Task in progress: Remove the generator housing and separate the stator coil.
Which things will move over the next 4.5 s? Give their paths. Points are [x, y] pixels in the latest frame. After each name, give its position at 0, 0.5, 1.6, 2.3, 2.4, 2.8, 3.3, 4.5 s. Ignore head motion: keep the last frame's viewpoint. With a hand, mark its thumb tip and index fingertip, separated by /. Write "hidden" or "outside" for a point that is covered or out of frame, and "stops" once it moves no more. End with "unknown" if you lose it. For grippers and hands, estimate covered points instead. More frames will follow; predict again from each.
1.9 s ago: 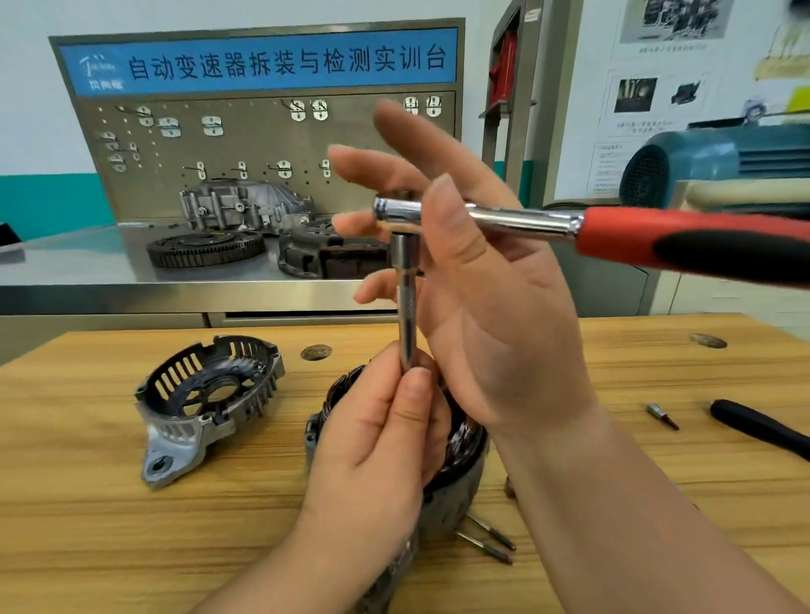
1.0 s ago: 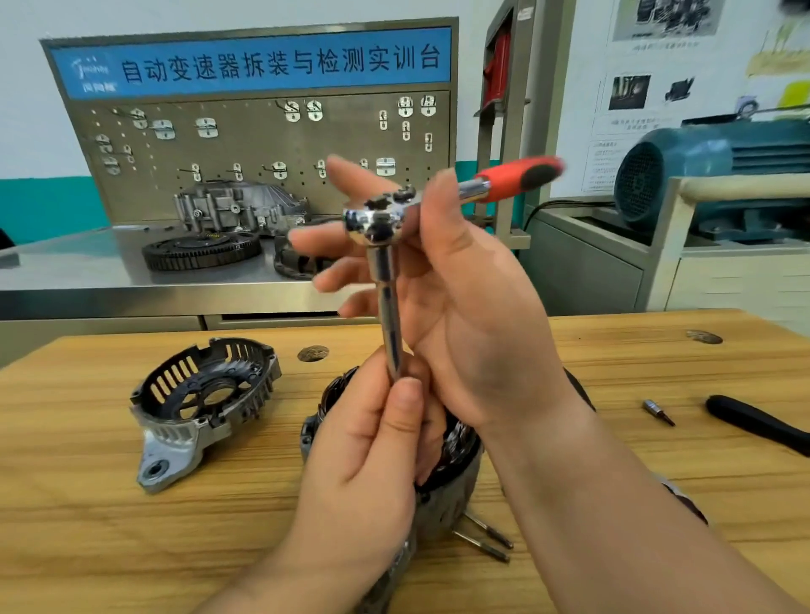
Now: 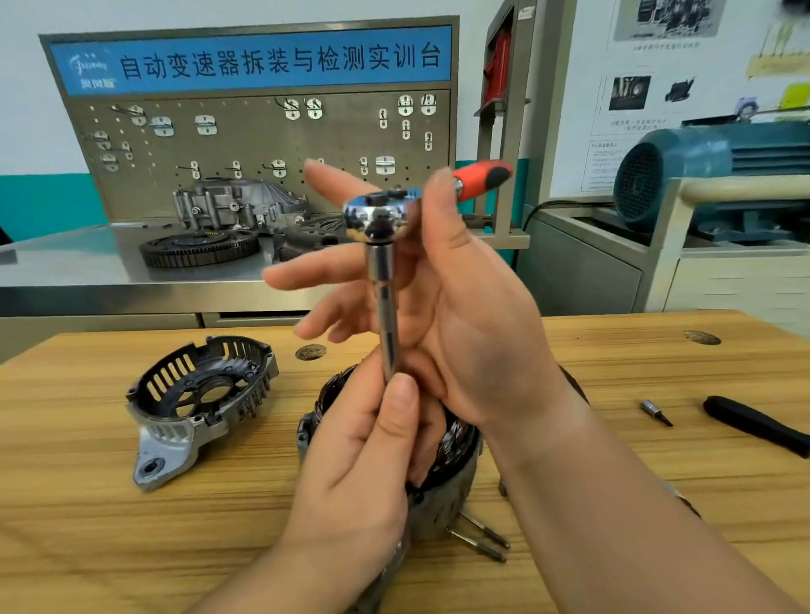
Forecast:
red-handled ratchet wrench with extension and socket: [380, 219] [385, 214] [395, 215] [348, 163] [333, 147] [240, 142] [245, 154] [264, 158]
long dark hex-head bolt: hidden hidden hidden hidden [351, 484] [341, 490] [332, 482] [329, 480]
left hand: [419, 372]/[444, 405] [413, 373]/[435, 415] [423, 367]/[438, 399] [314, 331]/[366, 381] [300, 326]/[346, 372] [263, 316]/[281, 351] [265, 316]/[277, 346] [281, 327]/[293, 350]
right hand: [413, 177]/[303, 188] [429, 176]/[314, 174] [429, 158]/[326, 150] [391, 373]/[368, 377] [364, 454]/[355, 439] [323, 474]/[309, 446] [337, 441]/[329, 431] [342, 449]/[350, 434]

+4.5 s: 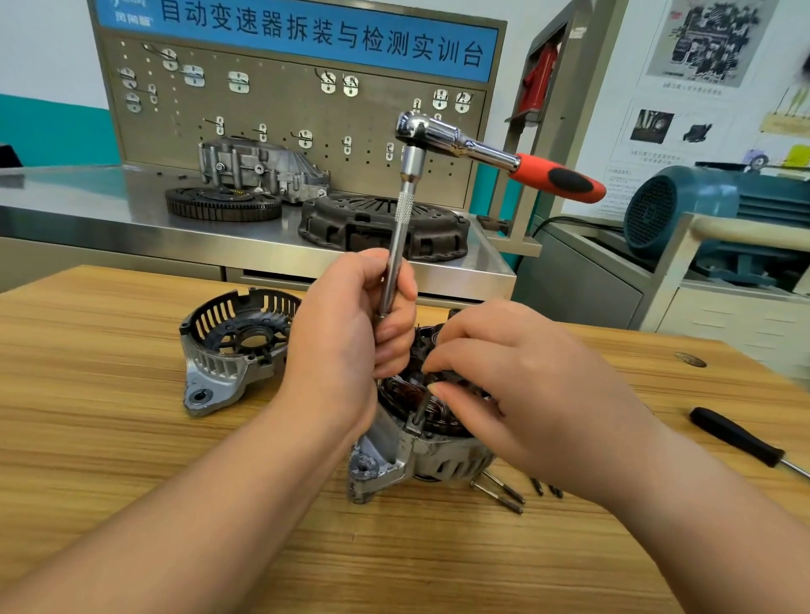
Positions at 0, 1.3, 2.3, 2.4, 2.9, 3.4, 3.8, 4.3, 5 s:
red-handled ratchet wrench with extension and socket: [421, 132] [410, 132] [406, 143] [413, 148] [439, 177] [434, 182] [437, 187] [583, 167] [661, 218]
generator body with copper stator coil: [424, 430] [424, 430] [424, 430] [424, 430] [424, 430] [424, 430] [424, 430] [424, 430] [509, 397]
long dark hex-head bolt: [420, 410] hidden [525, 371] [573, 376] [605, 432] [543, 459] [529, 474] [516, 470] [516, 470]
left hand: [390, 278]/[412, 296] [383, 272]/[403, 290] [379, 276]/[399, 296] [382, 280]/[402, 301] [398, 296]/[422, 322] [392, 298]/[418, 323] [394, 301]/[424, 325] [492, 304]/[531, 325] [489, 381]/[494, 374]
right hand: [436, 386]/[432, 378] [422, 404]/[394, 377] [494, 405]/[495, 313] [537, 410]/[545, 325] [577, 445]/[573, 391] [522, 452]/[531, 433] [507, 443]/[505, 437] [658, 181]/[543, 196] [688, 200]/[639, 213]

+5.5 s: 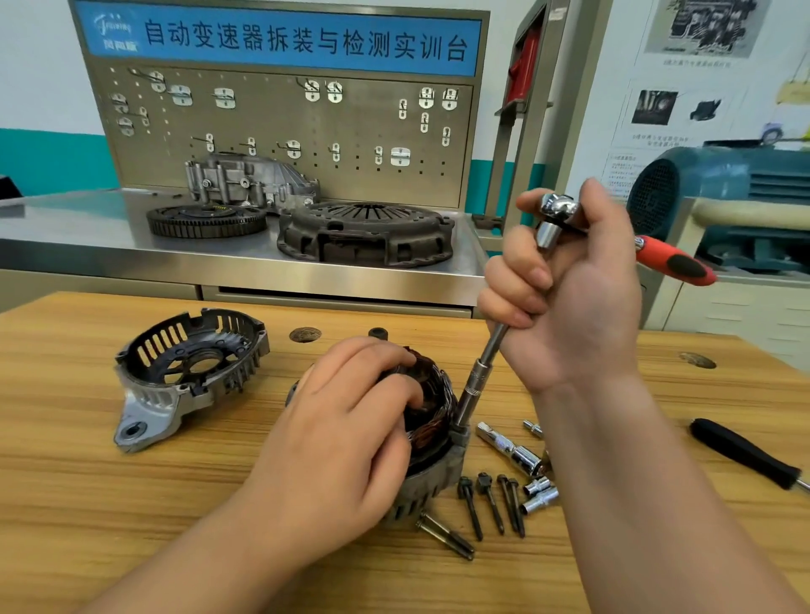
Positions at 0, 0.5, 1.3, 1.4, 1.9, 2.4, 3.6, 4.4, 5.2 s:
red-handled ratchet wrench with extension and socket: [558, 209] [500, 210] [464, 210] [452, 214] [385, 212] [377, 215] [403, 208] [394, 218] [408, 211]
generator body with copper stator coil: [424, 443] [437, 441] [377, 441] [374, 442] [352, 453] [390, 476] stops
left hand: [397, 410]/[413, 404] [414, 418]/[422, 417] [327, 371]/[343, 333] [317, 356]/[335, 321] [335, 353]/[367, 350] [387, 408]/[417, 420] [406, 425]/[429, 399] [414, 425]/[425, 434] [415, 419]/[420, 431]
right hand: [578, 187]/[525, 208] [500, 191]/[475, 195] [482, 160]/[431, 187] [470, 164]/[415, 193] [425, 152]/[319, 193] [376, 199]/[351, 173] [396, 188]/[374, 121] [426, 161]/[343, 134] [455, 173]/[368, 151]

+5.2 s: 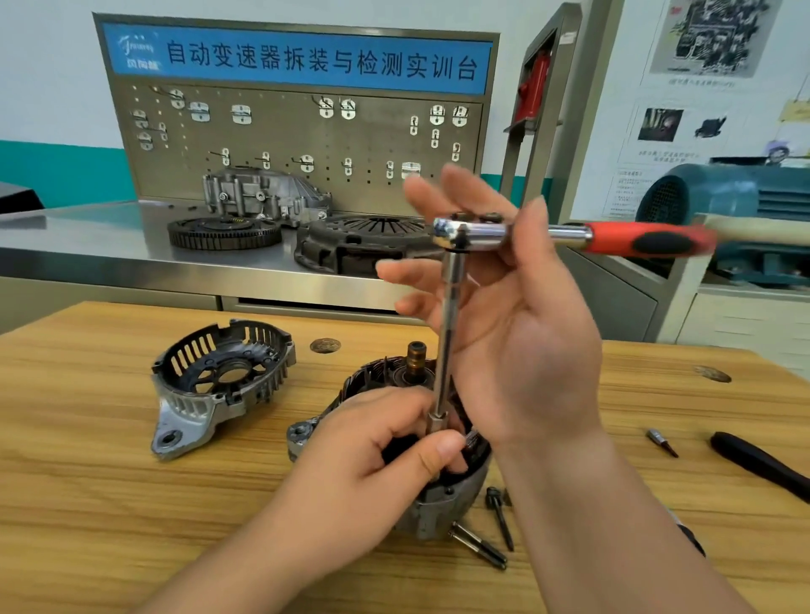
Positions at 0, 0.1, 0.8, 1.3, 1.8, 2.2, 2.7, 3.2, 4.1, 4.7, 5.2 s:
red-handled ratchet wrench with extension and socket: [462, 235] [480, 236] [454, 231] [457, 228] [454, 228] [452, 230] [454, 232] [463, 227] [450, 235] [451, 231] [432, 236]
left hand: [465, 429]/[463, 441] [457, 421]/[472, 436] [466, 434]/[468, 429] [466, 430]/[465, 431] [464, 432]/[464, 436] [459, 429]/[469, 423] [460, 429]/[470, 420] [457, 430]/[459, 422] [458, 432]/[478, 422] [463, 435]/[464, 452] [455, 429]/[464, 433]
right hand: [512, 203]/[430, 182] [513, 208]/[428, 187] [444, 212]/[456, 136] [496, 206]/[462, 137] [493, 206]/[460, 143] [458, 208]/[461, 141] [480, 216]/[463, 136] [463, 217]/[464, 136] [498, 198]/[432, 159] [421, 233]/[386, 199] [455, 212]/[435, 152]

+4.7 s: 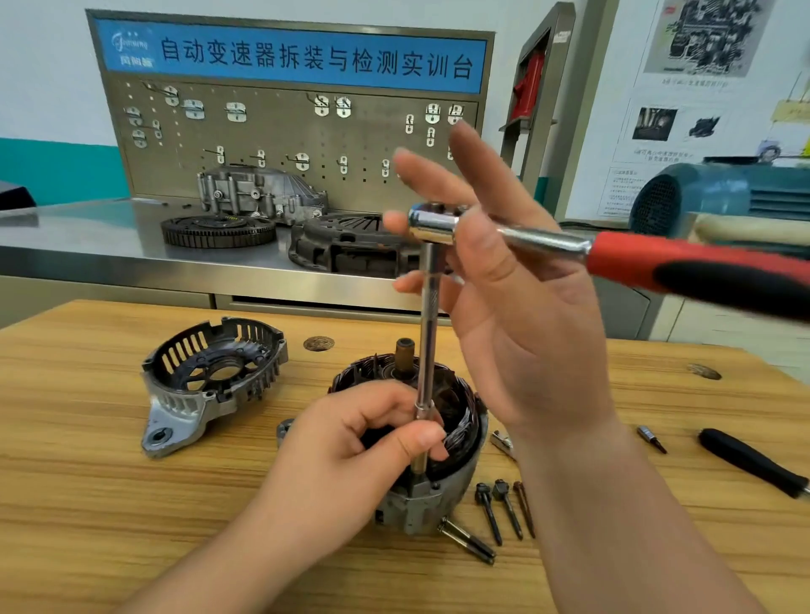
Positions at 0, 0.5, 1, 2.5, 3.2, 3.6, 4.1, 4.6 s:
red-handled ratchet wrench with extension and socket: [435, 225] [415, 230] [419, 228] [441, 226] [443, 219] [437, 218] [446, 216] [438, 218]
left hand: [447, 430]/[449, 447] [439, 424]/[450, 428] [444, 426]/[452, 422] [447, 428]/[457, 428] [459, 421]/[455, 432] [450, 426]/[450, 436] [446, 427]/[447, 441] [447, 428]/[453, 435]
right hand: [406, 227]/[371, 193] [436, 205]/[415, 145] [439, 199]/[425, 128] [487, 192]/[421, 148] [478, 194]/[442, 135] [450, 202]/[437, 123] [458, 198]/[439, 124] [447, 196]/[438, 129]

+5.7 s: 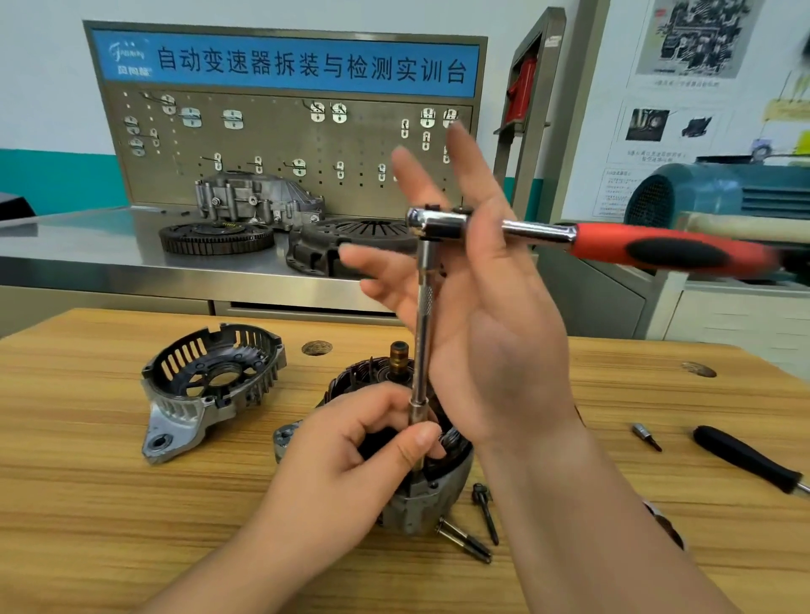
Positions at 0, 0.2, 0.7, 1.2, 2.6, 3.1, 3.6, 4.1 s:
red-handled ratchet wrench with extension and socket: [437, 224] [446, 226] [452, 227] [467, 229] [446, 226] [441, 223] [451, 226] [443, 228]
left hand: [442, 425]/[445, 430] [436, 419]/[445, 437] [435, 417]/[449, 440] [431, 414]/[453, 437] [435, 415]/[450, 432] [436, 416]/[451, 428] [434, 417]/[450, 437] [428, 414]/[449, 427]
right hand: [478, 195]/[433, 136] [486, 201]/[410, 167] [489, 203]/[389, 182] [496, 197]/[395, 182] [488, 194]/[385, 181] [480, 194]/[393, 177] [488, 192]/[391, 181] [479, 191]/[387, 179]

